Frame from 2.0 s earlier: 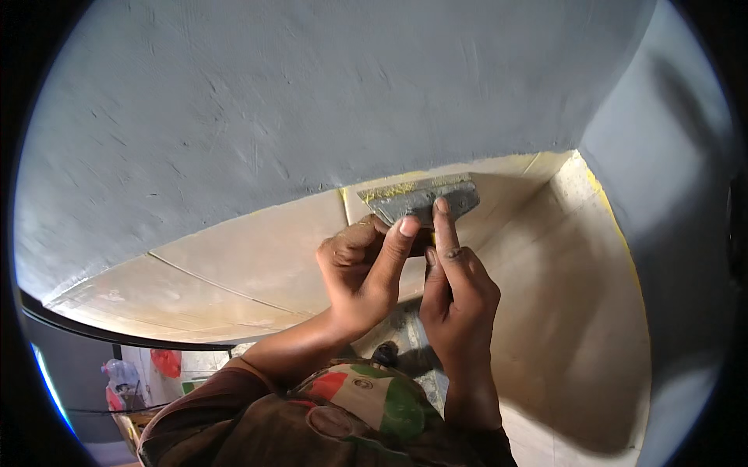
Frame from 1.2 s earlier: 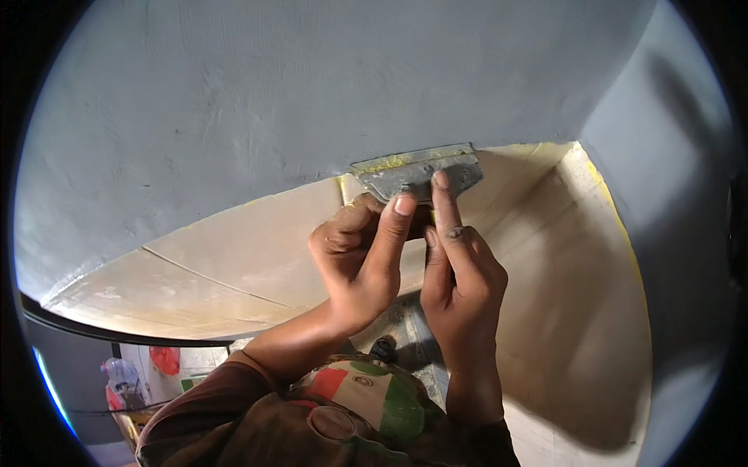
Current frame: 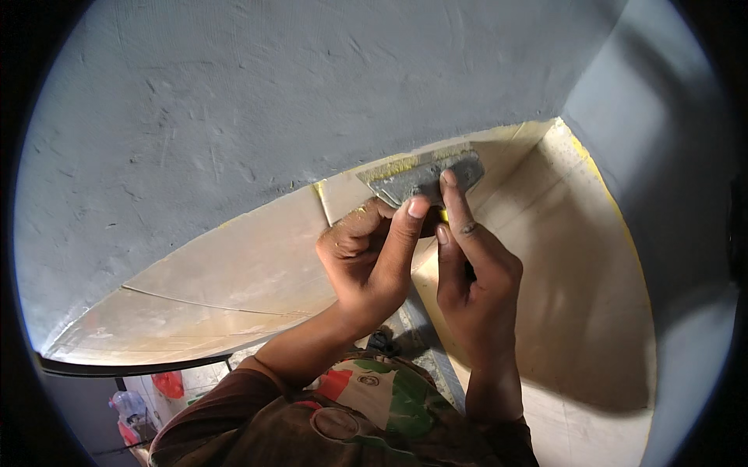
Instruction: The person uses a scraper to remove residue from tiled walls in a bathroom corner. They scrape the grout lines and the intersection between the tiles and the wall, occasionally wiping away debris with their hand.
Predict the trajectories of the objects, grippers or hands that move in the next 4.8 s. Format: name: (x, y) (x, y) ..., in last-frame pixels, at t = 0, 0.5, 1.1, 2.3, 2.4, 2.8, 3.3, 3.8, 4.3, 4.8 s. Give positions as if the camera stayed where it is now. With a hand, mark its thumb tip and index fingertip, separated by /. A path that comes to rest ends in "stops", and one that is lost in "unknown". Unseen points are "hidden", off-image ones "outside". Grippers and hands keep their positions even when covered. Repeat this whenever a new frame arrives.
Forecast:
long-handled scraper with yellow collar: (427, 181) (428, 178) (400, 188) (487, 279) (486, 276) (470, 286) (489, 283) (482, 303) (478, 334) (480, 208)
left hand: (413, 203)/(420, 227) (416, 200)/(421, 222) (388, 222)/(397, 230) (294, 314)/(300, 285) (370, 381)/(338, 304) (460, 395)/(471, 318) outside unknown
right hand: (448, 233)/(447, 182) (448, 228)/(447, 176) (429, 241)/(425, 192) (462, 310)/(487, 294) (469, 308)/(494, 295) (460, 319)/(474, 303) (481, 316)/(470, 300) (471, 324)/(468, 302) (473, 343)/(472, 331) (490, 217)/(464, 222)

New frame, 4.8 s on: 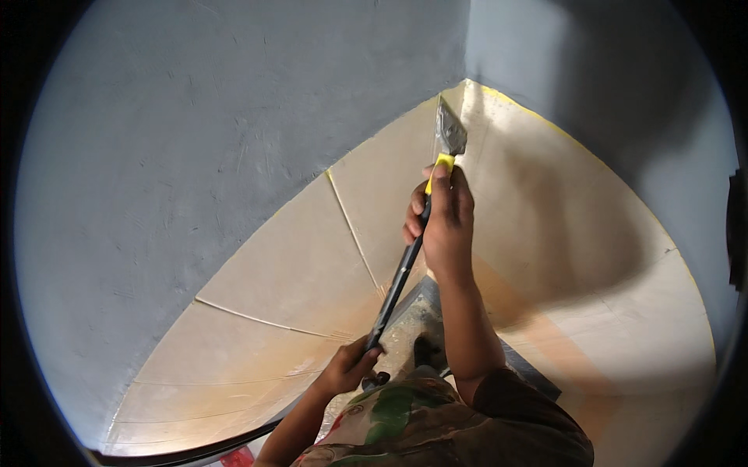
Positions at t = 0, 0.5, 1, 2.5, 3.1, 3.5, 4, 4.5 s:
long-handled scraper with yellow collar: (441, 170) (337, 233) (352, 216) (405, 181) (400, 197) (455, 204) (408, 238) (404, 212)
left hand: (378, 354)/(380, 354) (287, 444)/(289, 447) (291, 441)/(291, 450) (344, 395)/(348, 418) (346, 380)/(343, 397) (403, 331)/(392, 306) (394, 263)/(395, 239) (378, 213)/(399, 208)
right hand: (442, 165)/(428, 179) (333, 227)/(323, 250) (348, 201)/(338, 229) (419, 139)/(406, 169) (420, 153)/(395, 181) (447, 206)/(441, 216) (405, 256)/(407, 239) (408, 222)/(393, 204)

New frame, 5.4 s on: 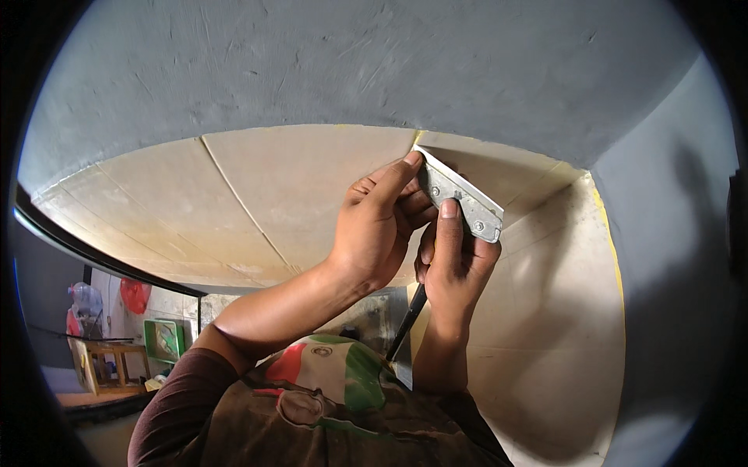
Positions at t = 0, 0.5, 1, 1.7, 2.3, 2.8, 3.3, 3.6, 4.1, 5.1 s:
left hand: (402, 161)/(429, 174) (414, 152)/(408, 191) (407, 151)/(401, 192) (409, 151)/(401, 193) (411, 149)/(406, 194) (407, 151)/(402, 197) (404, 149)/(399, 197) (400, 152)/(419, 174) (400, 147)/(403, 189) (411, 143)/(430, 168)

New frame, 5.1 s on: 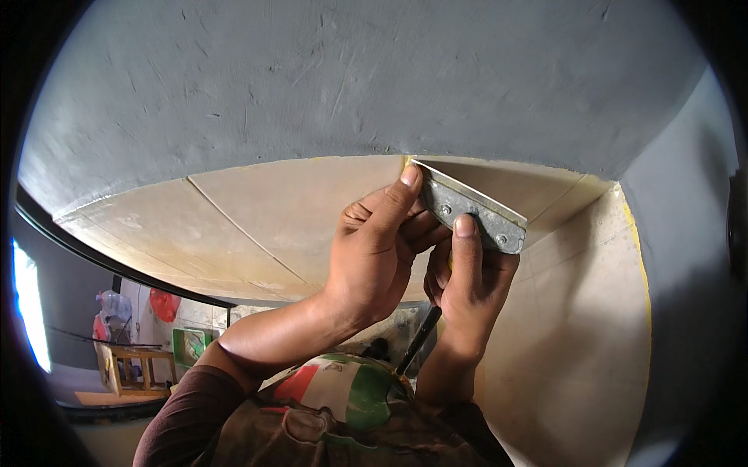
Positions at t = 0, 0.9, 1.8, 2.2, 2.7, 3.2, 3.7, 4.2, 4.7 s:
long-handled scraper with yellow collar: (471, 209) (525, 348) (386, 234) (348, 235) (373, 233) (440, 231) (520, 224) (416, 276) (313, 336)
left hand: (405, 165)/(428, 193) (392, 156)/(403, 147) (292, 314)/(294, 316) (236, 324)/(235, 323) (244, 323)/(245, 330) (299, 316)/(290, 325) (388, 305)/(370, 311) (346, 327)/(333, 320) (273, 341)/(264, 336)
right hand: (456, 220)/(444, 238) (563, 344)/(529, 304) (444, 209)/(372, 219) (413, 206)/(332, 204) (433, 206)/(359, 199) (498, 208)/(443, 191) (554, 211)/(522, 190) (469, 272)/(418, 234) (540, 200)/(587, 178)

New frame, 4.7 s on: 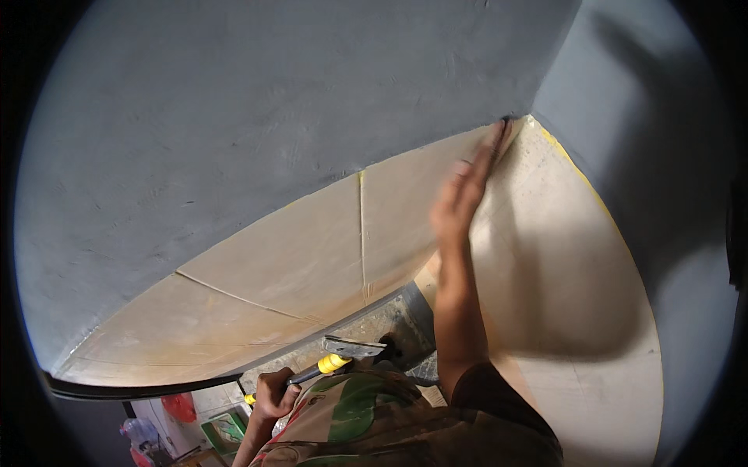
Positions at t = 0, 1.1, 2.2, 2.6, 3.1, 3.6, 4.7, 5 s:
long-handled scraper with yellow collar: (331, 363) (382, 273) (426, 205) (446, 190) (443, 192) (460, 181) (484, 169) (493, 167)
left hand: (302, 385)/(290, 386) (297, 348)/(305, 346) (314, 392)/(306, 403) (326, 375)/(319, 387) (320, 376)/(318, 388) (336, 370)/(321, 382) (369, 347)/(356, 369) (385, 340)/(370, 362)
right hand: (468, 162)/(499, 126) (448, 301)/(422, 265) (470, 175)/(436, 167) (480, 171)/(454, 159) (486, 170)/(454, 158) (495, 161)/(468, 151) (511, 153)/(487, 146) (514, 153)/(491, 147)

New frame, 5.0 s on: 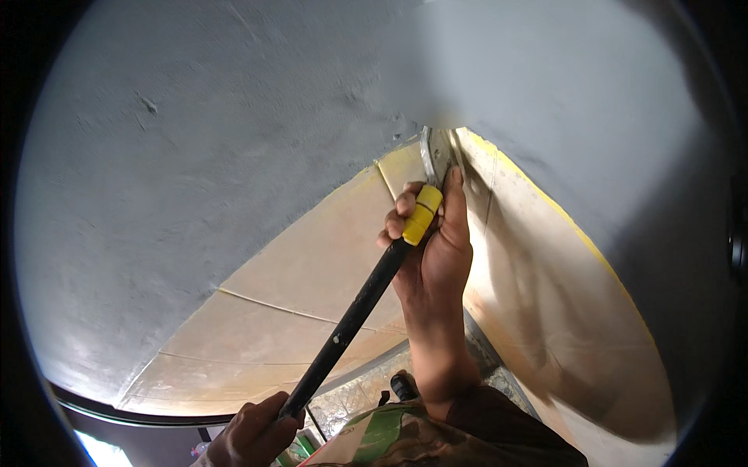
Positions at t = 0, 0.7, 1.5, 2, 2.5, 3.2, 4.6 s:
long-handled scraper with yellow collar: (421, 216) (403, 267) (403, 253) (373, 223) (369, 226) (359, 219) (356, 239)
left hand: (294, 417)/(298, 429) (311, 410)/(310, 412) (391, 378)/(391, 366) (342, 297)/(354, 279) (352, 248)/(373, 258) (335, 244)/(363, 240) (323, 262)/(355, 258)
right hand: (467, 177)/(415, 186) (436, 228)/(384, 233) (373, 270)/(374, 257) (373, 246)/(399, 244) (382, 249)/(399, 224) (375, 246)/(398, 220) (363, 263)/(396, 248)

